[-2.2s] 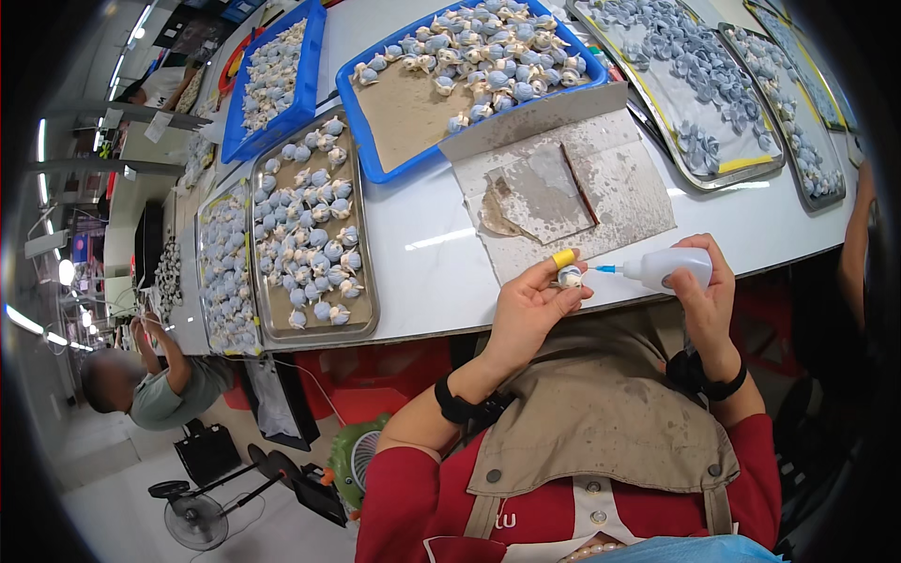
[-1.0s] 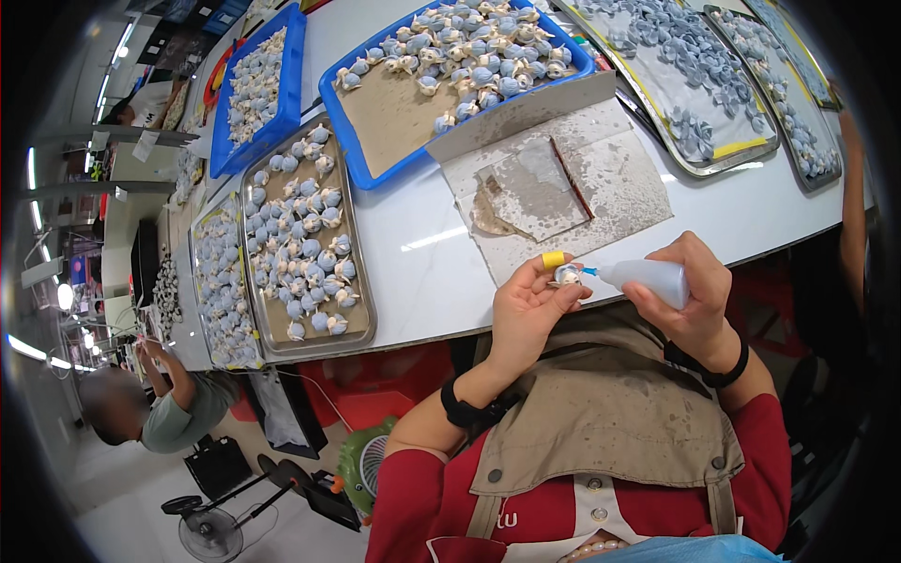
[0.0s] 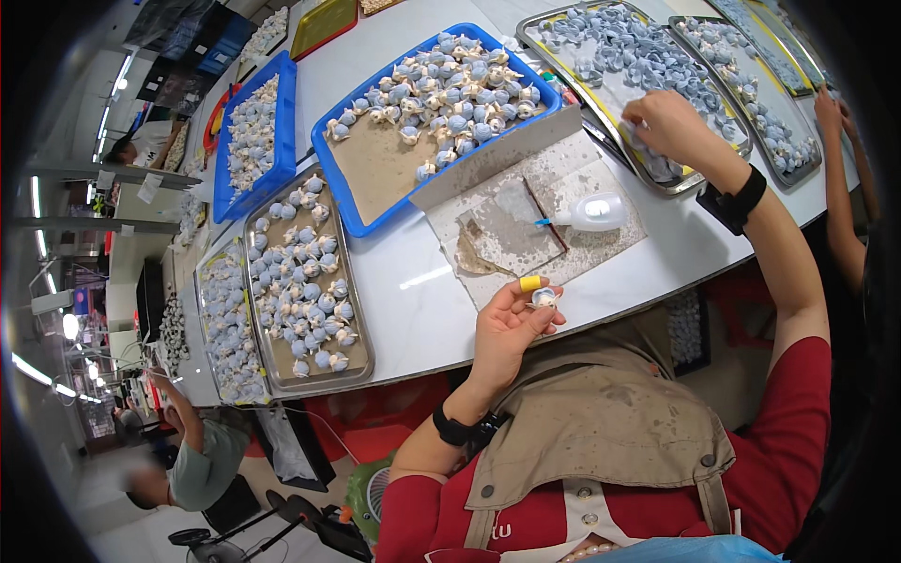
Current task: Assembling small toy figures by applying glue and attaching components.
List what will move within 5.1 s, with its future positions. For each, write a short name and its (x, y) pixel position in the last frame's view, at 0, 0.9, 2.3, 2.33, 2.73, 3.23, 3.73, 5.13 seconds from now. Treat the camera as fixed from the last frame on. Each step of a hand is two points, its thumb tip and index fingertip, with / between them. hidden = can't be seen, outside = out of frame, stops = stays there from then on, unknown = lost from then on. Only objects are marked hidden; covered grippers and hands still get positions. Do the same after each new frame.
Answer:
white glue bottle with blue nozzle: (591, 213) (591, 213) (591, 213) (591, 213) (591, 213) (591, 213) (595, 223) (610, 304)
blue and cream toy figure: (545, 298) (544, 301) (580, 338) (580, 340) hidden hidden hidden hidden
blue and cream toy figure: hidden hidden hidden hidden hidden hidden (473, 274) (543, 301)
small blue shell piece: hidden (546, 297) (580, 342) (581, 344) hidden hidden hidden hidden
left hand: (547, 309)/(544, 280) (543, 310)/(541, 274) (587, 353)/(589, 321) (586, 354)/(589, 322) (396, 251)/(382, 240) (409, 136)/(422, 125) (451, 285)/(472, 247) (549, 308)/(540, 282)
right hand: (641, 122)/(637, 121) (563, 311)/(563, 293) (591, 352)/(577, 309) (591, 353)/(578, 311) (580, 305)/(569, 246) (615, 252)/(608, 239) (604, 238)/(609, 202) (594, 314)/(618, 285)

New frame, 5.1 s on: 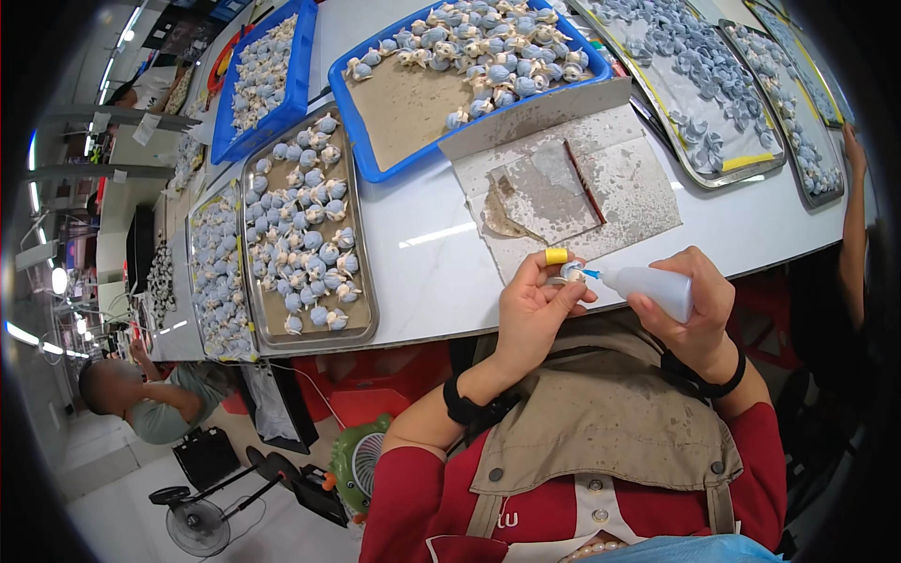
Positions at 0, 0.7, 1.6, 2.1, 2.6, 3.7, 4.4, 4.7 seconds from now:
white glue bottle with blue nozzle: (650, 289) (668, 265) (627, 177) stops
blue and cream toy figure: (573, 274) (568, 270) (573, 264) (582, 272) (582, 275) (621, 302) hidden hidden
small blue shell piece: hidden hidden (691, 140) (587, 271) (582, 272) (622, 305) hidden hidden
left hand: (579, 283)/(571, 255) (570, 276)/(566, 252) (570, 276)/(569, 241) (582, 289)/(580, 246) (580, 285)/(584, 253) (614, 312)/(620, 285) (440, 120)/(443, 102) (427, 107)/(432, 92)
right hand: (632, 296)/(662, 270) (647, 276)/(669, 251) (688, 157)/(691, 137) (598, 292)/(597, 269) (598, 289)/(604, 279) (620, 321)/(609, 274) (653, 232)/(644, 217) (657, 182)/(652, 163)

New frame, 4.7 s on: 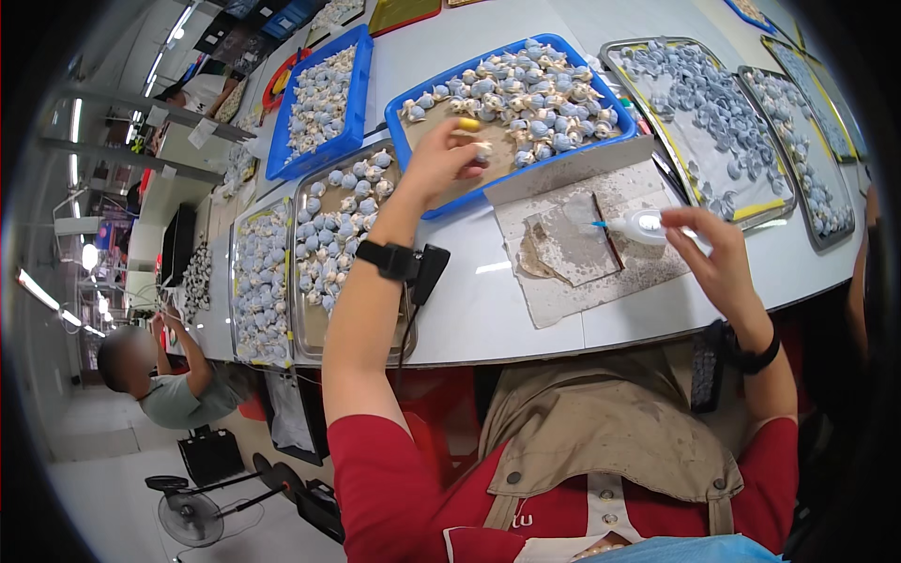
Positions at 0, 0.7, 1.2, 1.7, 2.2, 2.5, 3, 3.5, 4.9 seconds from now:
white glue bottle with blue nozzle: (643, 227) (671, 274) (683, 309) (664, 332) (672, 322) (666, 320) (650, 246) (649, 229) (649, 229)
blue and cream toy figure: (481, 151) (589, 306) (598, 313) (599, 316) (595, 314) (596, 314) (600, 317) (595, 311) (599, 307)
small blue shell piece: hidden hidden hidden hidden hidden hidden hidden (733, 198) (612, 313)
left hand: (476, 153)/(481, 139) (582, 307)/(593, 287) (606, 326)/(603, 296) (605, 329)/(602, 300) (601, 323)/(600, 296) (600, 322)/(599, 295) (598, 329)/(603, 296) (593, 323)/(596, 291) (609, 327)/(603, 283)
right hand: (673, 233)/(669, 216) (667, 289)/(676, 264) (678, 315)/(690, 296) (651, 338)/(675, 316) (657, 328)/(680, 311) (653, 324)/(676, 308) (659, 256)/(669, 241) (736, 201)/(737, 192) (621, 326)/(611, 297)

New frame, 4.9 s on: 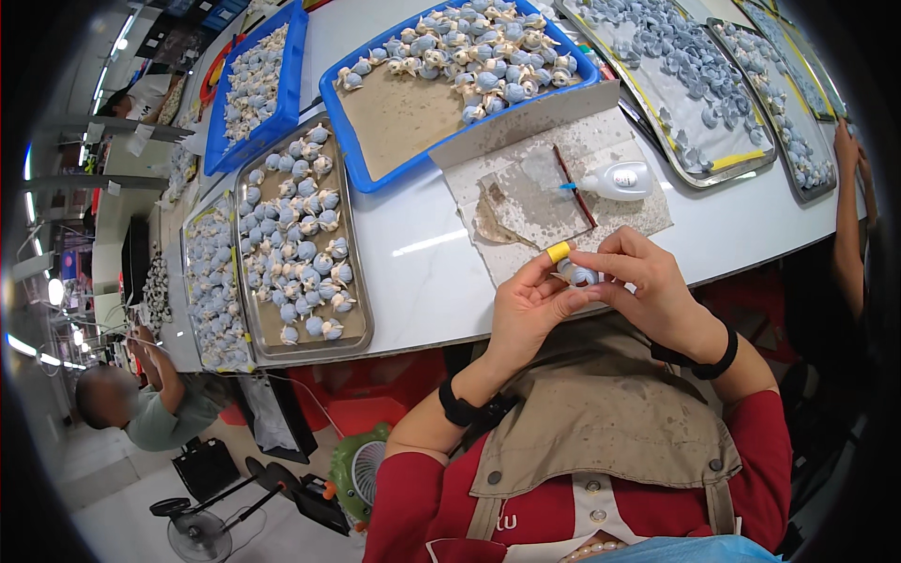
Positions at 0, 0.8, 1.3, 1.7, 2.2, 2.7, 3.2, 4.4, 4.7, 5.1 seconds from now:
white glue bottle with blue nozzle: (618, 182) (618, 182) (618, 182) (618, 182) (618, 182) (618, 182) (618, 182) (618, 182) (622, 197) (660, 250)
blue and cream toy figure: (569, 270) (573, 279) (570, 279) (572, 276) (574, 281) (592, 303) (610, 317) hidden hidden hidden
blue and cream toy figure: hidden hidden hidden hidden hidden hidden hidden (424, 100) (505, 253) (568, 278)
small blue shell piece: (584, 276) (574, 277) (571, 277) (572, 273) (574, 279) (593, 305) (610, 319) hidden hidden hidden
left hand: (583, 292)/(571, 244) (572, 291)/(572, 259) (570, 290)/(569, 258) (575, 288)/(569, 249) (572, 293)/(574, 258) (593, 322)/(594, 281) (607, 329)/(618, 301) (411, 102)/(421, 86) (508, 251)/(510, 224) (575, 290)/(568, 252)
right hand: (595, 290)/(582, 258) (591, 295)/(594, 285) (592, 291)/(597, 278) (593, 291)/(600, 281) (593, 283)/(603, 251) (598, 321)/(582, 270) (615, 332)/(602, 288) (656, 185)/(650, 159) (633, 215)/(636, 181) (653, 260)/(662, 236)

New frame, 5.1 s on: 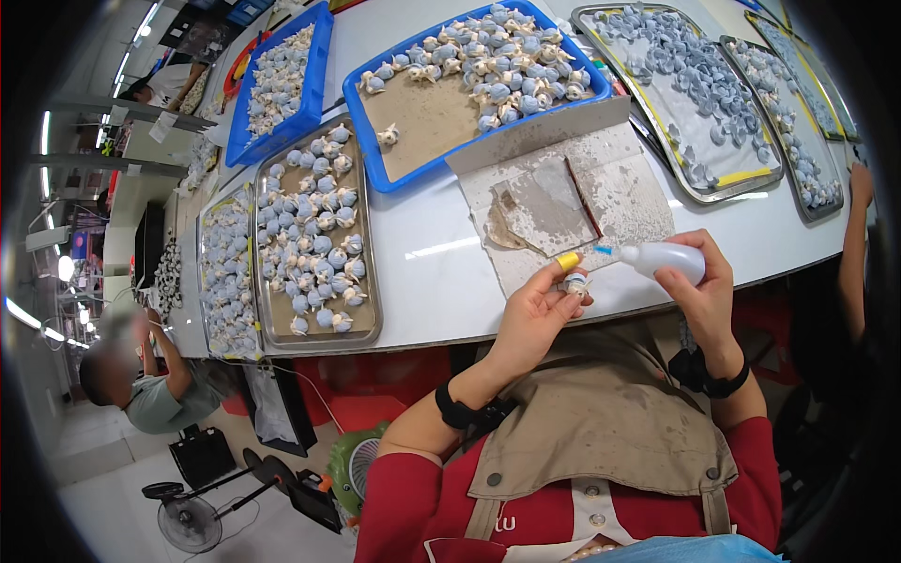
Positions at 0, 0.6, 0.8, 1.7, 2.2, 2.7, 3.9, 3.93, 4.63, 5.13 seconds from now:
white glue bottle with blue nozzle: (664, 260) (657, 301) (648, 299) (666, 271) (628, 196) stops
blue and cream toy figure: (576, 284) (578, 287) (577, 287) (571, 286) (574, 282) (577, 278) (588, 292) (588, 294) (610, 320) hidden
small blue shell piece: hidden hidden hidden hidden hidden (639, 228) (589, 291) (589, 292) (610, 323) hidden
left hand: (582, 295)/(577, 260) (585, 302)/(579, 269) (583, 302)/(580, 270) (573, 295)/(572, 268) (575, 296)/(573, 263) (578, 287)/(577, 257) (585, 304)/(588, 274) (587, 305)/(589, 274) (613, 334)/(621, 310) (323, 182)/(310, 175)
right hand: (658, 270)/(668, 248) (640, 308)/(666, 285) (633, 304)/(659, 283) (658, 270)/(675, 257) (695, 162)/(689, 146) (642, 242)/(641, 211) (605, 297)/(608, 274) (604, 295)/(606, 265) (617, 324)/(609, 286) (646, 252)/(641, 222)

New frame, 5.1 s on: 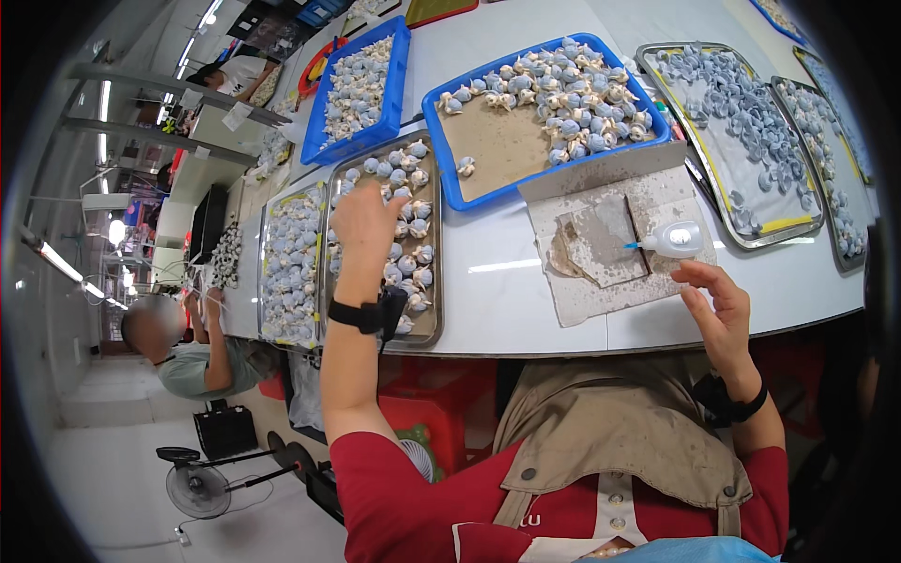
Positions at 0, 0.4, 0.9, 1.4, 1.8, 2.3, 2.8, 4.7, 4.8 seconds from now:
white glue bottle with blue nozzle: (673, 239) (673, 240) (696, 299) (681, 335) (685, 331) (697, 315) (670, 235) stops
blue and cream toy figure: (466, 166) (533, 224) (617, 312) (617, 317) (613, 315) (613, 311) (616, 313) (625, 326) (625, 326)
left hand: (396, 193)/(383, 184) (475, 164)/(477, 146) (620, 329)/(620, 298) (623, 330)/(619, 301) (618, 326)/(617, 299) (613, 324)/(614, 297) (614, 329)/(614, 300) (619, 341)/(626, 311) (620, 343)/(627, 310)
right hand: (687, 291)/(684, 263) (690, 236)/(692, 213) (690, 312)/(701, 291) (667, 339)/(695, 323) (671, 333)/(698, 319) (680, 322)/(702, 307) (777, 206)/(768, 185) (631, 343)/(630, 292) (631, 346)/(626, 296)

